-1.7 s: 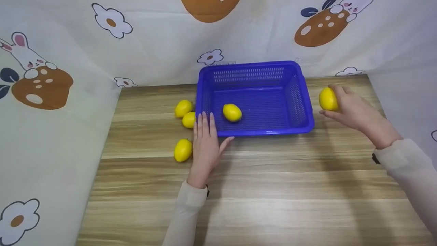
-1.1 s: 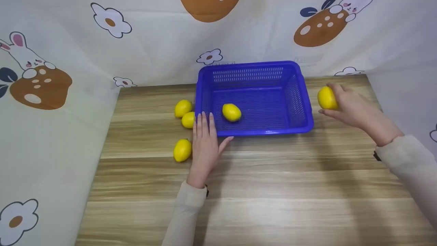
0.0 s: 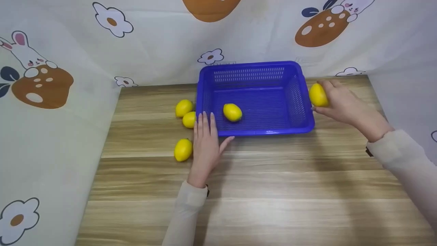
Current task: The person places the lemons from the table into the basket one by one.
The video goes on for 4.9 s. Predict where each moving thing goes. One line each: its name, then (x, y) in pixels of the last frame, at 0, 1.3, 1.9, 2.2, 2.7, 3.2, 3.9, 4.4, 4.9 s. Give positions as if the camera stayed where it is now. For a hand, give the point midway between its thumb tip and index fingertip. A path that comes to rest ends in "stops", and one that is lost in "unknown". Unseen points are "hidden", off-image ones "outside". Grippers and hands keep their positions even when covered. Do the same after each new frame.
yellow lemon: (319, 95) (306, 95) (298, 96) (296, 97) (294, 95) (285, 105) (252, 108) stops
right hand: (314, 97) (301, 97) (293, 98) (291, 98) (288, 98) (286, 98) (288, 101) (289, 102) (291, 104)

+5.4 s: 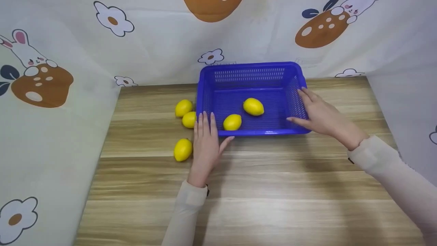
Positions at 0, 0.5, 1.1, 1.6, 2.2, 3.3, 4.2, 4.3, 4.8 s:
right hand: (291, 106) (293, 107) (294, 107) (294, 109) (298, 113) (297, 117) stops

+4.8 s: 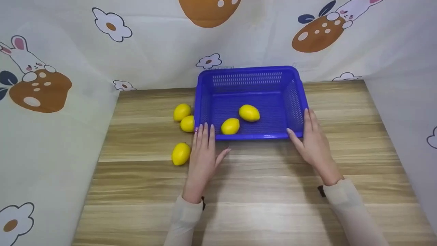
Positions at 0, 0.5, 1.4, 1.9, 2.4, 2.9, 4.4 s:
left hand: (219, 140) (217, 144) (213, 153) (208, 155) (203, 156) (196, 159) (181, 153)

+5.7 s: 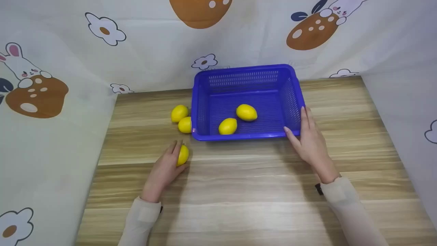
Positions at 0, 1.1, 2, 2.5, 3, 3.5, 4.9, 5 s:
yellow lemon: (180, 154) (180, 154) (181, 154) (183, 153) (184, 153) (185, 151) (190, 142) (191, 141)
left hand: (182, 154) (180, 154) (180, 153) (182, 153) (184, 152) (185, 150) (191, 141) (191, 140)

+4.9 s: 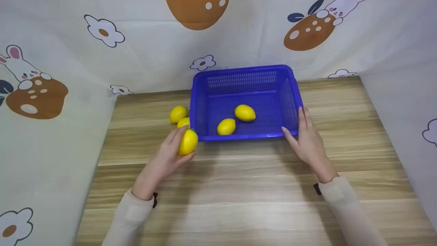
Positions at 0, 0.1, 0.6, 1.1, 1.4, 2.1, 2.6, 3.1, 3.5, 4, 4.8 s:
yellow lemon: (188, 142) (189, 141) (193, 136) (201, 131) (203, 128) (206, 121) (209, 113) (211, 105) (212, 103) (212, 103) (215, 118)
left hand: (189, 142) (189, 140) (194, 136) (205, 131) (206, 128) (209, 120) (211, 113) (213, 105) (214, 104) (213, 104) (212, 98)

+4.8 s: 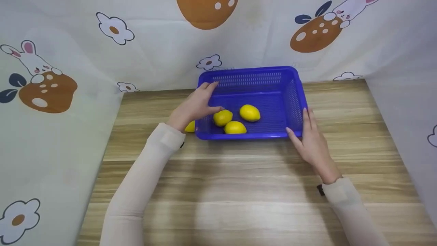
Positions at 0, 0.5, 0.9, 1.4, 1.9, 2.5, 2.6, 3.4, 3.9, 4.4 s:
left hand: (218, 97) (214, 102) (212, 105) (209, 106) (202, 106) (194, 105) (191, 105) (185, 112) (186, 117) (188, 119)

